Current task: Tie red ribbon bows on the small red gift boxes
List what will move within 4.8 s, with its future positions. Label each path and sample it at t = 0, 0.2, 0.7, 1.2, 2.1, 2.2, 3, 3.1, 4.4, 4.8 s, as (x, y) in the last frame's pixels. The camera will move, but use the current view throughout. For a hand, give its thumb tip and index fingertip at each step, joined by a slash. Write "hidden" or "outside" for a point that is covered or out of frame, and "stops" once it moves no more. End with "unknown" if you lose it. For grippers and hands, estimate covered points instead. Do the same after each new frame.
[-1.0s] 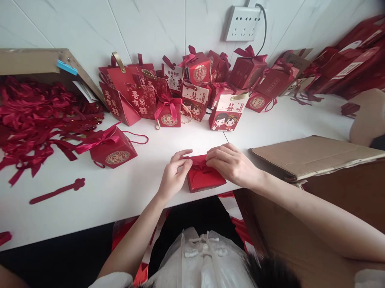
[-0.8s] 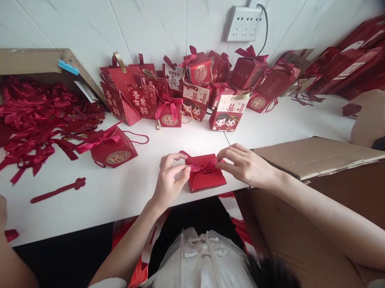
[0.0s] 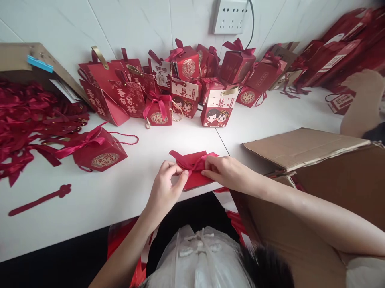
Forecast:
small red gift box with ribbon bow: (197, 170) (198, 170) (198, 169) (198, 170) (198, 171) (198, 172) (180, 175) (185, 175) (180, 164) (180, 164)
left hand: (186, 171)/(184, 179) (186, 171)/(185, 180) (185, 170)/(181, 178) (188, 170)/(183, 180) (187, 166)/(181, 172) (182, 158)/(178, 157) (176, 168)/(172, 155) (184, 177)/(182, 157) (171, 184)/(175, 185) (162, 217)/(166, 215)
right hand: (204, 172)/(210, 174) (199, 167)/(217, 176) (205, 169)/(215, 170) (202, 166)/(214, 171) (209, 176)/(222, 175) (216, 188)/(224, 184) (211, 172)/(210, 176) (206, 168)/(210, 174) (204, 181)/(213, 191) (180, 194)/(186, 203)

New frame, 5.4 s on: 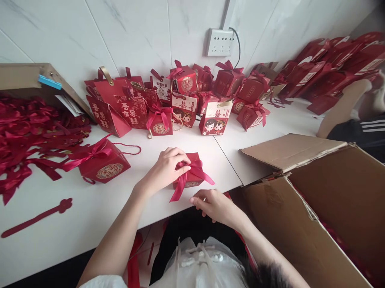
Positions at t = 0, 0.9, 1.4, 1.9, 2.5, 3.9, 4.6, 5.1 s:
left hand: (189, 167)/(189, 166) (176, 164)/(175, 164) (175, 163)/(172, 168) (180, 166)/(175, 170) (178, 164)/(172, 172) (178, 163)/(171, 164) (176, 164)/(167, 174) (179, 163)/(170, 173)
right hand: (190, 198)/(194, 208) (196, 159)/(202, 163) (197, 159)/(196, 163) (195, 156)/(201, 163) (199, 155)/(202, 162) (202, 157)/(208, 165) (200, 159)/(209, 170) (206, 155)/(214, 163)

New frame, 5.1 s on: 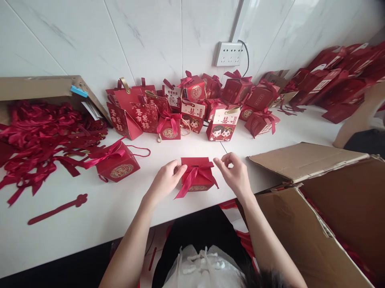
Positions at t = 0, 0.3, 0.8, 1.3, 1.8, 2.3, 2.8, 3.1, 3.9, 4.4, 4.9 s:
left hand: (186, 166)/(178, 175) (186, 167)/(177, 175) (198, 168)/(201, 170) (196, 169)/(200, 169) (197, 169)/(201, 168) (198, 172)/(202, 170) (189, 169)/(190, 155) (189, 163)/(181, 174) (189, 168)/(188, 171) stops
right hand: (213, 159)/(221, 167) (193, 187)/(183, 182) (194, 202)/(186, 197) (218, 192)/(214, 203) (206, 192)/(206, 204) (206, 202)/(204, 213) (226, 164)/(226, 177) (209, 162)/(217, 176) (213, 167)/(216, 176) (213, 169)/(215, 178) (202, 194)/(210, 155)

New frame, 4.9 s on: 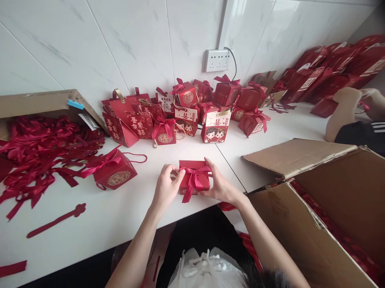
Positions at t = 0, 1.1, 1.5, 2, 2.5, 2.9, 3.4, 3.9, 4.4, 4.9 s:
small red gift box with ribbon bow: (194, 177) (314, 218) outside outside (379, 209) (328, 186) (301, 181) hidden hidden hidden
red gift box with bow and cord handle: (114, 170) (114, 170) (114, 170) (114, 170) (114, 170) (114, 170) (114, 170) (114, 170) (110, 176) (147, 177)
left hand: (184, 170)/(180, 175) (289, 224)/(301, 238) (312, 208)/(313, 202) (309, 221)/(316, 218) (312, 224)/(323, 222) (312, 227)/(322, 224) (315, 234)/(321, 222) (184, 163)/(187, 158) (94, 168)/(88, 162) (120, 188)/(118, 182)
right hand: (198, 196)/(204, 157) (289, 230)/outside outside outside outside/(379, 212) (323, 196)/(338, 185) (295, 186)/(309, 178) unknown

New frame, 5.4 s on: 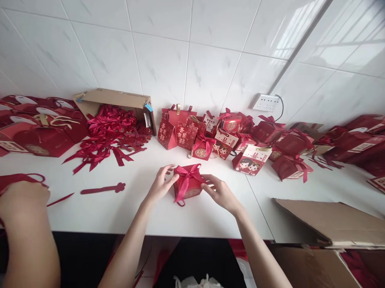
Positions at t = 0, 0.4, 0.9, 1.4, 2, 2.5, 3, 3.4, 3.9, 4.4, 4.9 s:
red gift box with bow and cord handle: (188, 182) (189, 185) (190, 186) (190, 185) (219, 185) (346, 254) outside outside outside outside outside
left hand: (178, 174)/(177, 167) (185, 167)/(181, 171) (180, 173)/(173, 182) (180, 174)/(176, 180) (221, 201)/(225, 203) (268, 191)/(264, 196) outside unknown
right hand: (202, 182)/(199, 178) (202, 165)/(208, 182) (203, 174)/(205, 181) (208, 174)/(209, 179) (213, 201)/(240, 171) outside/(341, 239) outside outside outside unknown

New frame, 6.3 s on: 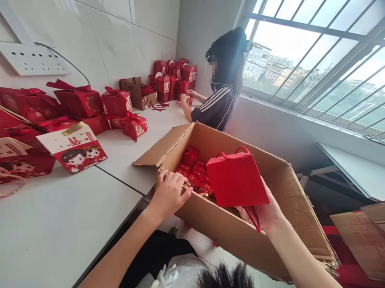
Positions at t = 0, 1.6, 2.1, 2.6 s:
red gift box with bow and cord handle: (236, 180) (217, 186) (236, 169) (225, 161)
left hand: (190, 186)/(188, 181) (213, 208)/(218, 208) (186, 179)/(186, 185) (186, 182)/(187, 187)
right hand: (245, 173)/(235, 177) (215, 208)/(234, 169) (246, 163)/(237, 165) (224, 169)/(233, 155)

